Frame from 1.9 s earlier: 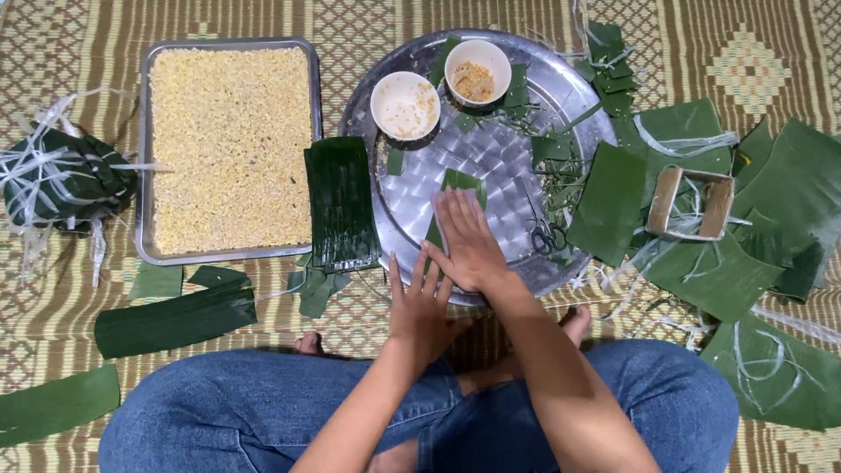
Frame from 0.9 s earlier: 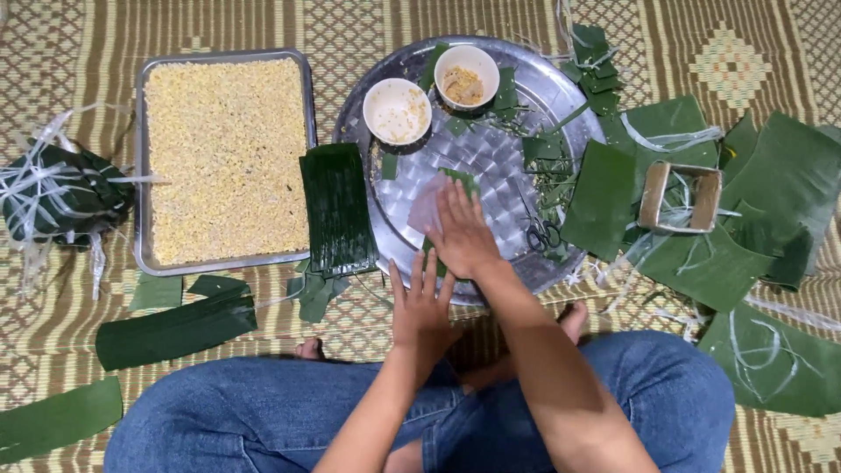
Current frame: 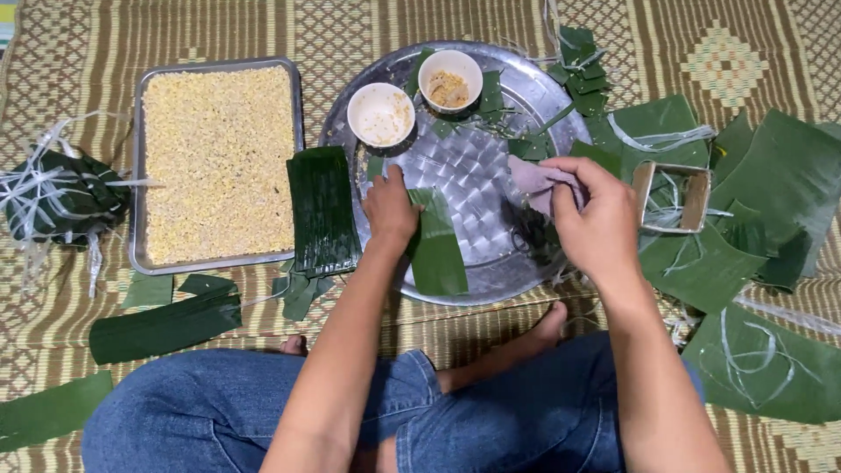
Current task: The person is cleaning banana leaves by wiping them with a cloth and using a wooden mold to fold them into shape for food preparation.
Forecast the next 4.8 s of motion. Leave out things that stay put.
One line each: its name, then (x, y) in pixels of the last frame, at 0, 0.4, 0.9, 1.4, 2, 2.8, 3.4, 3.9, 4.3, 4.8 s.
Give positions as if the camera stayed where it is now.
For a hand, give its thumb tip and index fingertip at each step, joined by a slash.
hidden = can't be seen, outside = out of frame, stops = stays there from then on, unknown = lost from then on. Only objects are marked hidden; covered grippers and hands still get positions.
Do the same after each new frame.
rectangular banana leaf piece: (435, 242) (438, 245) (433, 243) (458, 219) (448, 232) (463, 237) (449, 215) (442, 225) (448, 211) (448, 202)
gray-purple wiping cloth: (539, 184) (535, 183) (517, 191) (429, 231) (465, 188) (513, 183) (433, 235) (470, 160) (422, 222) (438, 214)
left hand: (419, 209)/(397, 177) (392, 197)/(396, 194) (425, 293)/(388, 285) (435, 269)/(440, 275) (431, 276)/(439, 282) (422, 255)/(425, 250) (420, 273)/(434, 259) (422, 275)/(435, 253) (422, 288)/(430, 265) (460, 309)/(433, 260)
right hand: (568, 193)/(543, 170) (560, 192)/(536, 172) (538, 196)/(518, 178) (449, 244)/(433, 218) (464, 206)/(469, 179) (526, 192)/(514, 166) (438, 261)/(431, 240) (474, 195)/(467, 160) (409, 249)/(415, 225) (413, 245)/(427, 218)

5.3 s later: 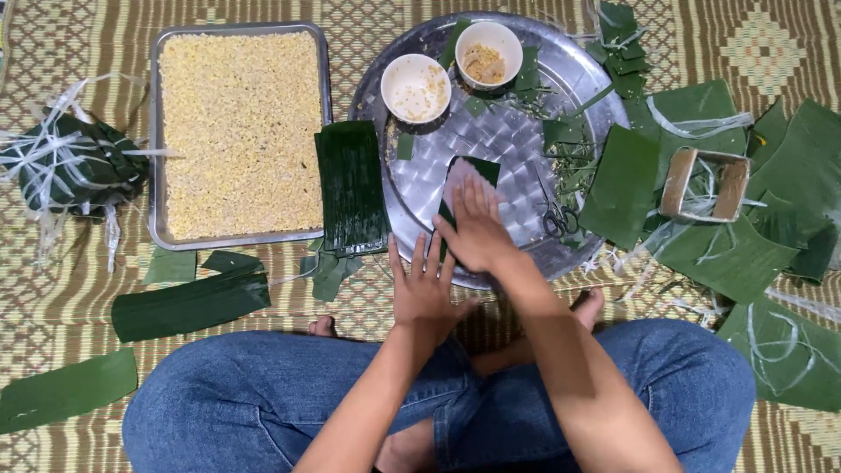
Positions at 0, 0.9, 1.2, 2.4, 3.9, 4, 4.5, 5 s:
gray-purple wiping cloth: (467, 188) (471, 168) (461, 219) (460, 209) (465, 197) (467, 185) (470, 195) (468, 198)
left hand: (478, 300)/(450, 249) (469, 310)/(452, 253) (461, 299)/(453, 260) (455, 306)/(453, 260) stops
right hand: (432, 213)/(455, 187) (434, 195)/(464, 167) (430, 252)/(447, 224) (435, 234)/(447, 210) (441, 224)/(451, 193) (440, 208)/(455, 180) (432, 219)/(453, 191) (438, 224)/(457, 200)

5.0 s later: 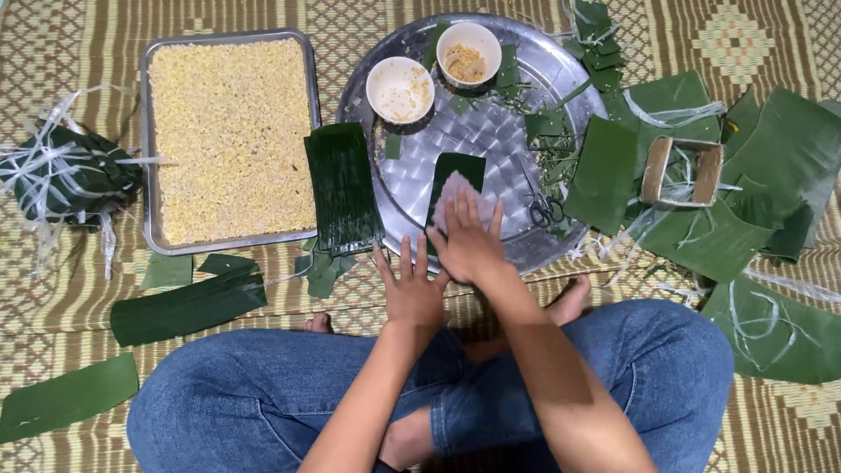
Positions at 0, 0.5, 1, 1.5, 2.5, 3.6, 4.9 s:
rectangular banana leaf piece: (455, 192) (459, 186) (460, 187) (449, 226) (455, 204) (503, 144) (443, 236)
gray-purple wiping cloth: (460, 200) (457, 190) (456, 190) (461, 164) (525, 150) (693, 144) (457, 169)
left hand: (448, 311)/(447, 263) (452, 308)/(447, 266) (454, 306)/(451, 266) (449, 304)/(456, 261) (465, 254)/(448, 212) (409, 181)/(455, 164) (394, 194)/(450, 179)
right hand: (430, 226)/(449, 202) (426, 221)/(447, 194) (424, 219)/(440, 190) (426, 188)/(452, 159) (544, 162)/(521, 134) (743, 160)/(754, 102) (446, 239)/(444, 173)

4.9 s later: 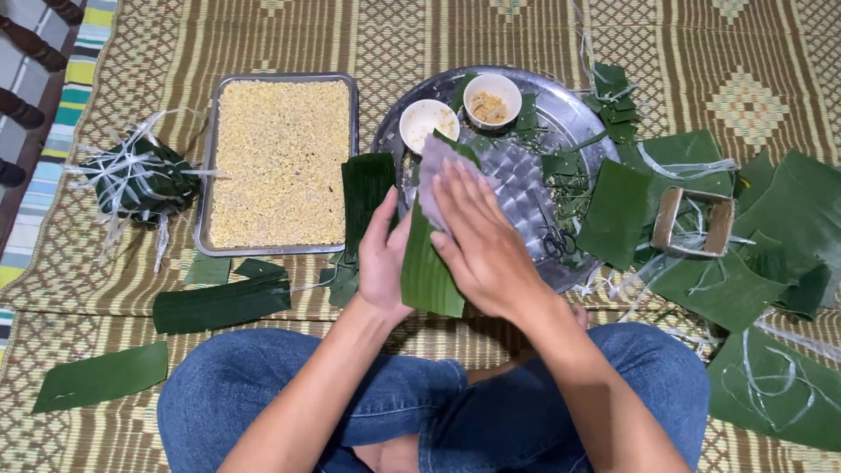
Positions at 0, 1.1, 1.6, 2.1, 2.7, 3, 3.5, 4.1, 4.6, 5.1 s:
rectangular banana leaf piece: (434, 236) (442, 249) (440, 221) (441, 199) (457, 262) (463, 262) (458, 244) (448, 214) (450, 218) (455, 226)
gray-purple wiping cloth: (444, 173) (440, 180) (426, 192) (429, 215) (438, 194) (433, 193) (450, 177) (531, 191) (546, 182) (514, 197)
left hand: (390, 196)/(443, 186) (376, 184)/(459, 174) (360, 179)/(446, 166) (358, 171)/(444, 163) (383, 181)/(478, 173) (390, 189)/(488, 186) (404, 181)/(482, 182) (438, 215)/(439, 187) (441, 216)/(444, 199) (449, 224)/(457, 227)
right hand: (433, 234)/(434, 178) (433, 231)/(441, 171) (418, 249)/(424, 178) (406, 275)/(419, 193) (438, 216)/(450, 156) (446, 206)/(452, 151) (462, 192)/(468, 142) (569, 170)/(543, 153) (593, 174)/(570, 150) (527, 187)/(517, 149)

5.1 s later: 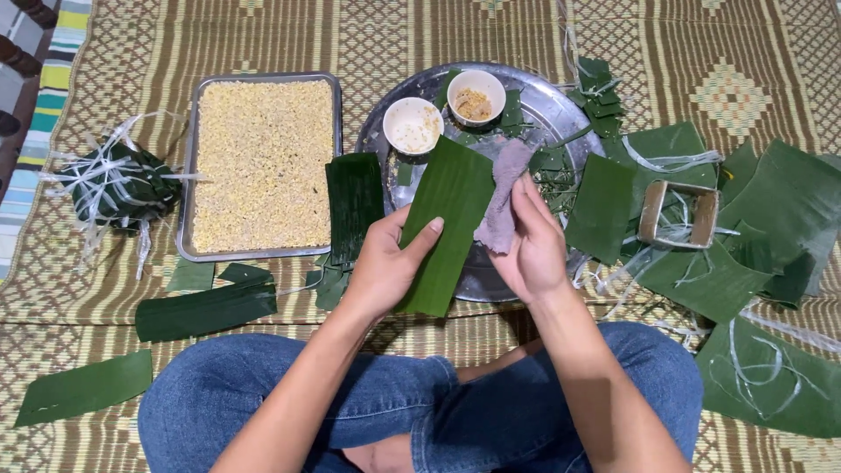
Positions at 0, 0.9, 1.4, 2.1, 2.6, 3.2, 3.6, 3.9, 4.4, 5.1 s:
rectangular banana leaf piece: (444, 225) (442, 231) (434, 257) (428, 276) (425, 254) (453, 215) (464, 203) (440, 221) (439, 181) (441, 176)
gray-purple wiping cloth: (503, 194) (545, 184) (521, 191) (486, 211) (581, 165) (515, 189) (542, 177) (430, 197) (417, 198) (434, 190)
left hand: (438, 223)/(446, 226) (433, 224)/(442, 226) (429, 244)/(440, 258) (437, 256)/(444, 274) (422, 242)/(432, 243) (403, 189)/(467, 214) (437, 240)/(444, 184) (402, 196)/(454, 181) (362, 195)/(440, 185) (414, 202)/(454, 195)
right hand: (516, 185)/(506, 146) (573, 157)/(552, 145) (550, 169)/(509, 162) (475, 233)/(477, 200) (564, 159)/(572, 150) (521, 173)/(514, 178) (547, 165)/(540, 153) (433, 221)/(436, 171) (410, 253)/(420, 193) (453, 206)/(449, 166)

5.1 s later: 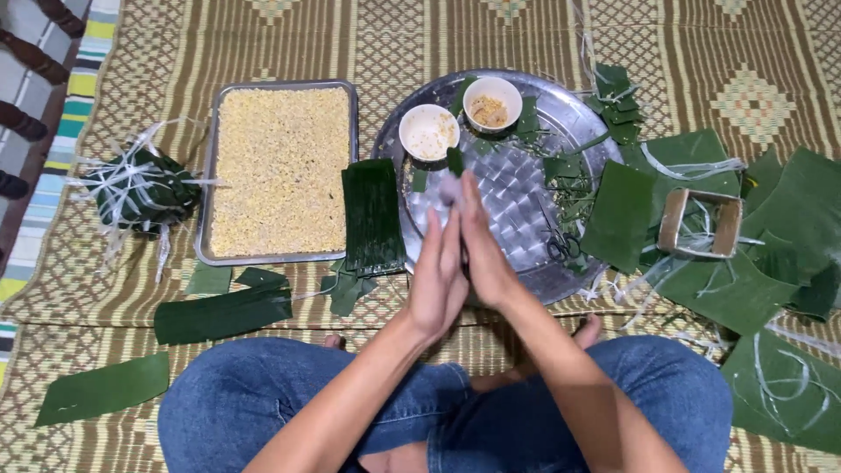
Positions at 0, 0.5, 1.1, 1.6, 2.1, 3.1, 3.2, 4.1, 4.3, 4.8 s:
rectangular banana leaf piece: (453, 177) (463, 244) (446, 200) (424, 211) (408, 221) (420, 223) (424, 272) (434, 282) (439, 277) (421, 265)
gray-purple wiping cloth: (445, 192) (452, 181) (471, 184) (448, 204) (423, 224) (427, 226) (443, 203) (474, 201) (504, 192) (459, 182)
left hand: (427, 203)/(465, 197) (429, 205)/(465, 188) (401, 203)/(453, 163) (382, 192)/(440, 158) (403, 195)/(448, 190) (379, 195)/(419, 185) (394, 194)/(442, 176) (413, 221)/(460, 204) (421, 257)/(423, 246) (376, 206)/(434, 188)
right hand: (465, 208)/(460, 168) (479, 190)/(468, 159) (483, 211)/(475, 155) (430, 265)/(448, 186) (394, 300)/(418, 207) (397, 314)/(415, 223) (424, 267)/(438, 191) (482, 209)/(456, 180) (534, 179)/(511, 177) (446, 229)/(448, 174)

